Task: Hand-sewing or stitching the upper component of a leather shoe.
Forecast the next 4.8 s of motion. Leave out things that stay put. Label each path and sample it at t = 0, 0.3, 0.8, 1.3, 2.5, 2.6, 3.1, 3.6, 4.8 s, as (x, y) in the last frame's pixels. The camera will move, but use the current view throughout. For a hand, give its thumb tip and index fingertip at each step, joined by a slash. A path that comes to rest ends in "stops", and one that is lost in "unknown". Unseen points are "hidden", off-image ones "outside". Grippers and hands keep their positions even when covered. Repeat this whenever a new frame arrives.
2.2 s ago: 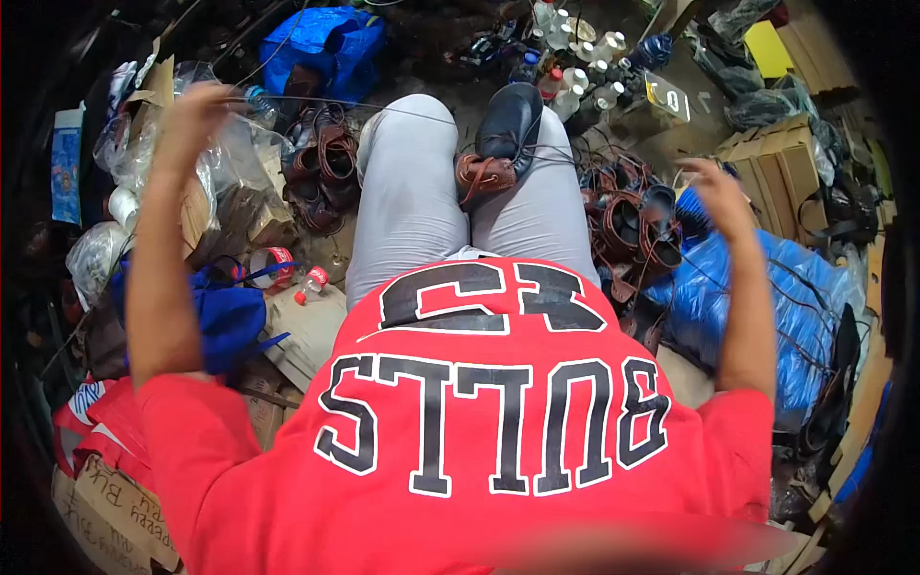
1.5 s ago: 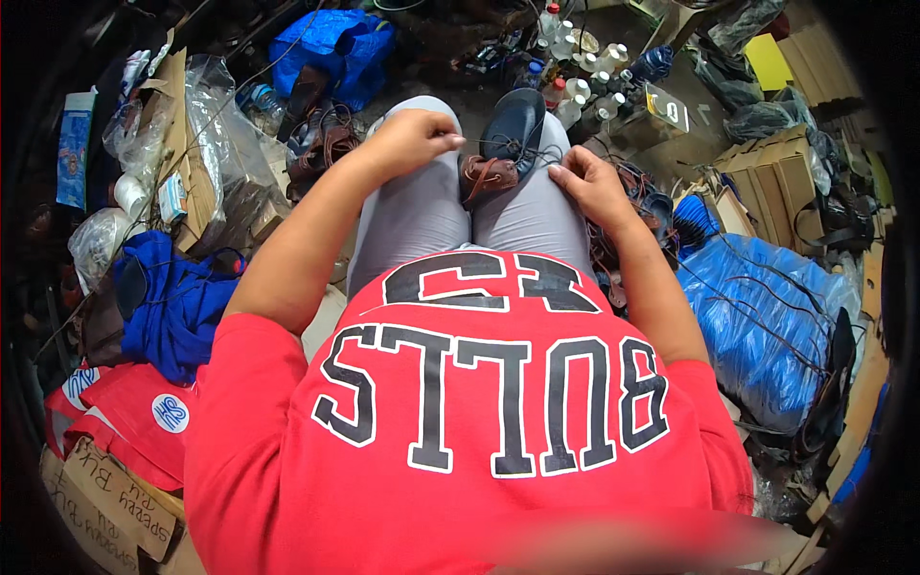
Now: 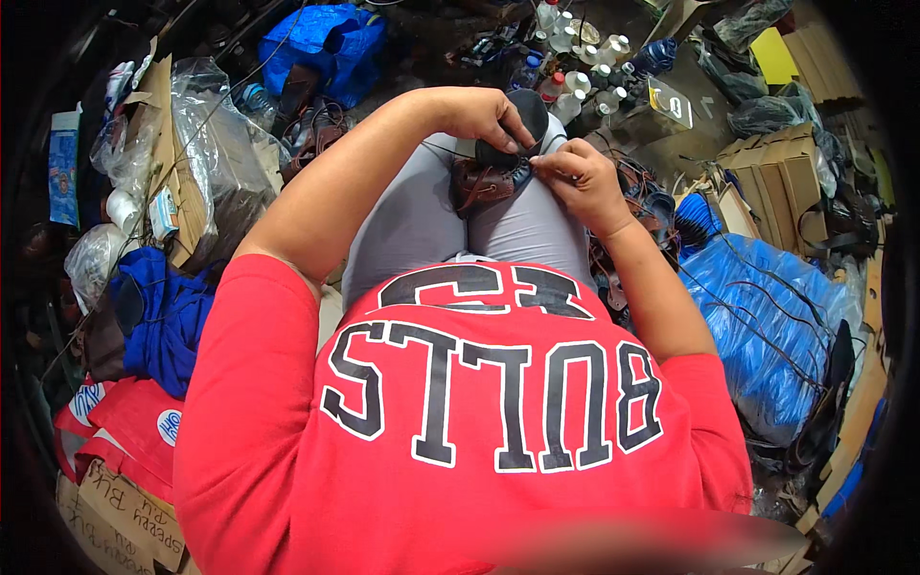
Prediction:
dark stitching thread with needles: (454, 151) (528, 138) (421, 129) (423, 112) (548, 160) (546, 159) (539, 157) (533, 158) (522, 152)
left hand: (511, 156)/(526, 147) (504, 141)/(528, 125) (366, 120)/(359, 130) (357, 63)/(356, 95) (529, 138)/(537, 131) (525, 138)/(536, 132) (526, 137)/(537, 129) (501, 120)/(524, 101) (483, 149)/(504, 143)
right hand: (547, 176)/(538, 166) (536, 162)/(533, 157) (565, 156)/(572, 151) (635, 154)/(625, 186) (567, 171)/(555, 157) (563, 170)/(552, 157) (558, 169)/(546, 155) (539, 161)/(539, 153) (557, 162)/(539, 155)

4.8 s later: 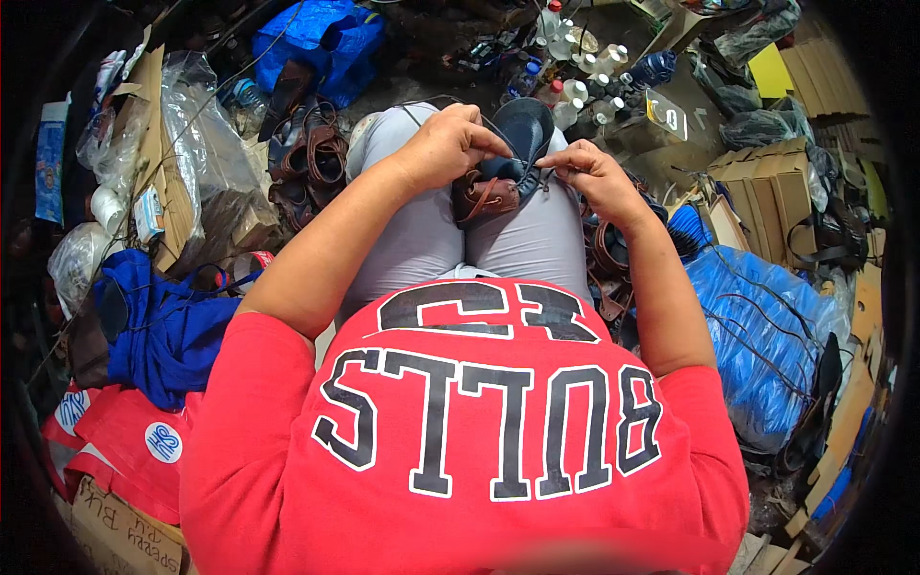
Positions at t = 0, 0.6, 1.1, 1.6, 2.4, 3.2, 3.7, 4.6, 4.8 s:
dark stitching thread with needles: (525, 162) (525, 161) (526, 161) (527, 162) (527, 148) (427, 132) (418, 148) (553, 176) (547, 170)
left hand: (485, 158)/(506, 153) (494, 154)/(513, 149) (508, 167)/(515, 157) (495, 162)/(494, 154) (496, 158)/(499, 150) (278, 124)/(285, 113) (333, 128)/(355, 90) (523, 153)/(532, 120) (521, 155)/(528, 128)
right hand: (558, 175)/(541, 166) (557, 174)/(538, 162) (546, 181)/(538, 162) (555, 178)/(559, 173) (554, 169)/(545, 168) (645, 212)/(642, 198) (647, 198)/(651, 170) (568, 166)/(563, 152) (556, 170)/(554, 160)

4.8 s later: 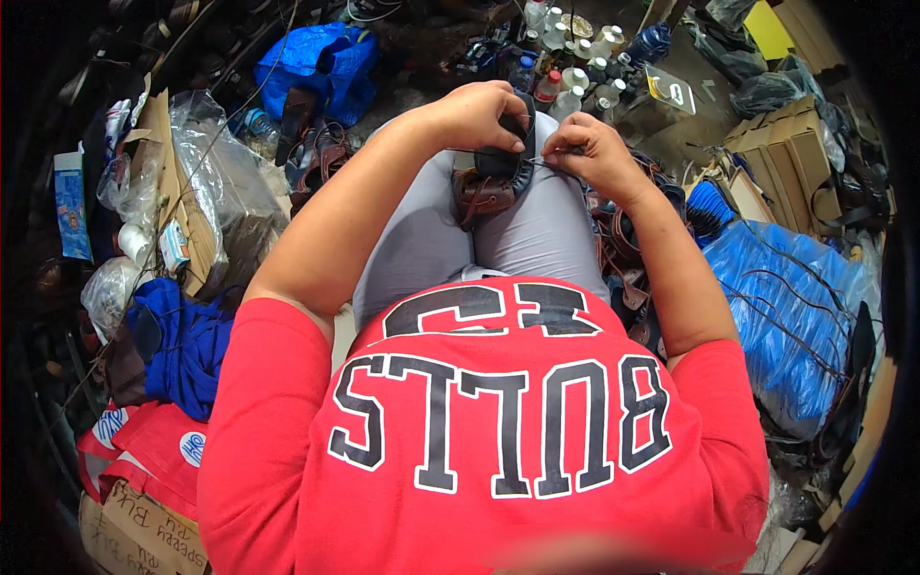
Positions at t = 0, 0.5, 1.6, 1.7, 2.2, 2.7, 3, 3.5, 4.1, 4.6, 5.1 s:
navy and brown leather shoe upper: (502, 164) (500, 164) (494, 142) stops
dark stitching thread with needles: (543, 162) (531, 166) (548, 147) (549, 142) (402, 131) (554, 158) (377, 146) (374, 168) (441, 163) (437, 169) (417, 162)
left hand: (515, 150)/(519, 122) (505, 162)/(525, 149) (340, 72)/(355, 103) (346, 70)/(354, 105) (295, 145)/(305, 147) (446, 164)/(443, 96) (459, 158)/(443, 105) (422, 132)/(416, 114) (129, 172)/(131, 167) (139, 153)/(131, 178) (183, 141)/(165, 136)
right hand: (553, 160)/(548, 151) (544, 178)/(537, 166) (632, 117)/(610, 120) (633, 122)/(621, 136) (628, 225)/(627, 218) (611, 81)/(603, 80) (547, 94)/(535, 99) (576, 83)/(555, 97) (618, 105)/(608, 111) (613, 119)/(604, 127) (610, 82)/(603, 79)

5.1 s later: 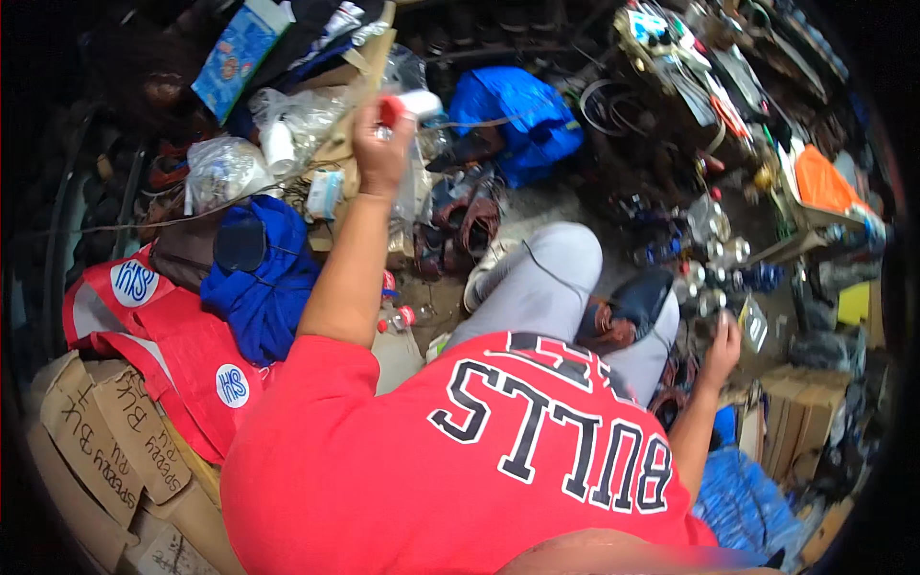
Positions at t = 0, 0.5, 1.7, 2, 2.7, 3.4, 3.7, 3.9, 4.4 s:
dark stitching thread with needles: (553, 276) (561, 275) (546, 276) (550, 279) (547, 284) (549, 286) (551, 286) (556, 287) (557, 294)
small white bottle with red cap: (410, 106) (257, 85) (310, 82) (343, 89) (540, 81) (642, 52) (661, 46) (600, 85) (598, 141)
left hand: (402, 118)/(386, 96) (266, 92)/(241, 79) (305, 86)/(284, 92) (333, 85)/(325, 78) (531, 86)/(531, 58) (642, 68)/(633, 35) (664, 67)/(657, 37) (599, 99)/(589, 84) (601, 150)/(587, 134)
right hand: (721, 316)/(717, 308) (719, 327)/(718, 319) (698, 323)/(698, 316) (698, 332)/(699, 324) (678, 318)/(667, 308) (676, 319)/(665, 306) (678, 326)/(666, 312) (683, 327)/(670, 311) (686, 328)/(672, 312)

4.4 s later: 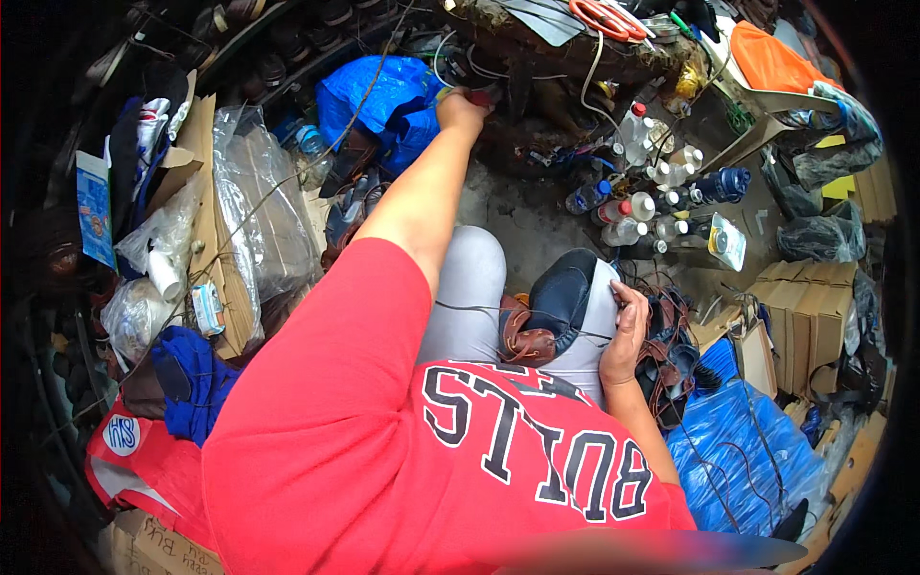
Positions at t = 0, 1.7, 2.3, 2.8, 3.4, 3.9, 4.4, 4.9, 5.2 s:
navy and brown leather shoe upper: (551, 306) (569, 325) (548, 318) (537, 349) (541, 344) (541, 344) (545, 309) (546, 305) (539, 316)
dark stitching thread with needles: (466, 308) (408, 308) (499, 321) (481, 462) (587, 380) (577, 383) (462, 318) (445, 266) (574, 345)
small white bottle with red cap: (482, 98) hidden (494, 141) stops
left hand: (491, 106)/(469, 93) (526, 363)/(542, 344) (487, 317)/(487, 308) (441, 470)/(457, 421) unknown
right hand: (634, 307)/(615, 284) (594, 328)/(603, 331) (574, 330)/(590, 338) (545, 334)/(571, 290) (664, 357)/(657, 363) (607, 352)/(604, 359) (584, 307)/(598, 270) (572, 299)/(586, 297) (571, 336)/(583, 329)

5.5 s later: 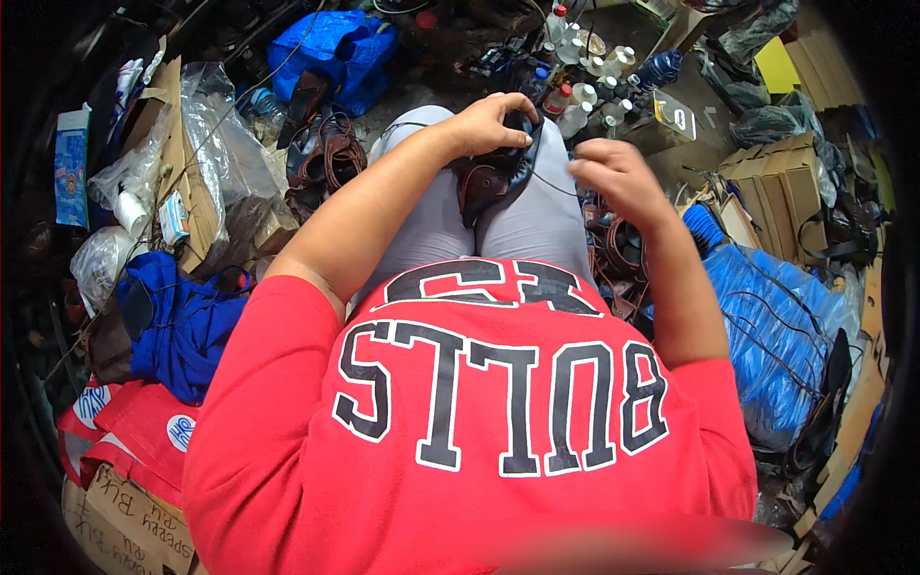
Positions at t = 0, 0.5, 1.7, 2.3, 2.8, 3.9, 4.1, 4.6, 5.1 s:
dark stitching thread with needles: (553, 184) (549, 174) (531, 158) (511, 150) (523, 155) (526, 154) (529, 156) (534, 152) (520, 150)
left hand: (530, 144)/(536, 122) (526, 145)/(537, 137) (433, 158)/(442, 134) (472, 147)/(482, 142) (491, 155)/(504, 146) (499, 159)/(514, 145) (510, 159)/(515, 147) (529, 149)/(516, 147) (506, 140)/(504, 141)
right hand: (568, 167)/(575, 176) (560, 168)/(548, 157) (553, 174)/(544, 161) (555, 179)/(539, 161) (564, 166)/(540, 155) (552, 175)/(540, 155) (545, 170)/(538, 153) (538, 163)/(538, 157) (556, 179)/(537, 157)

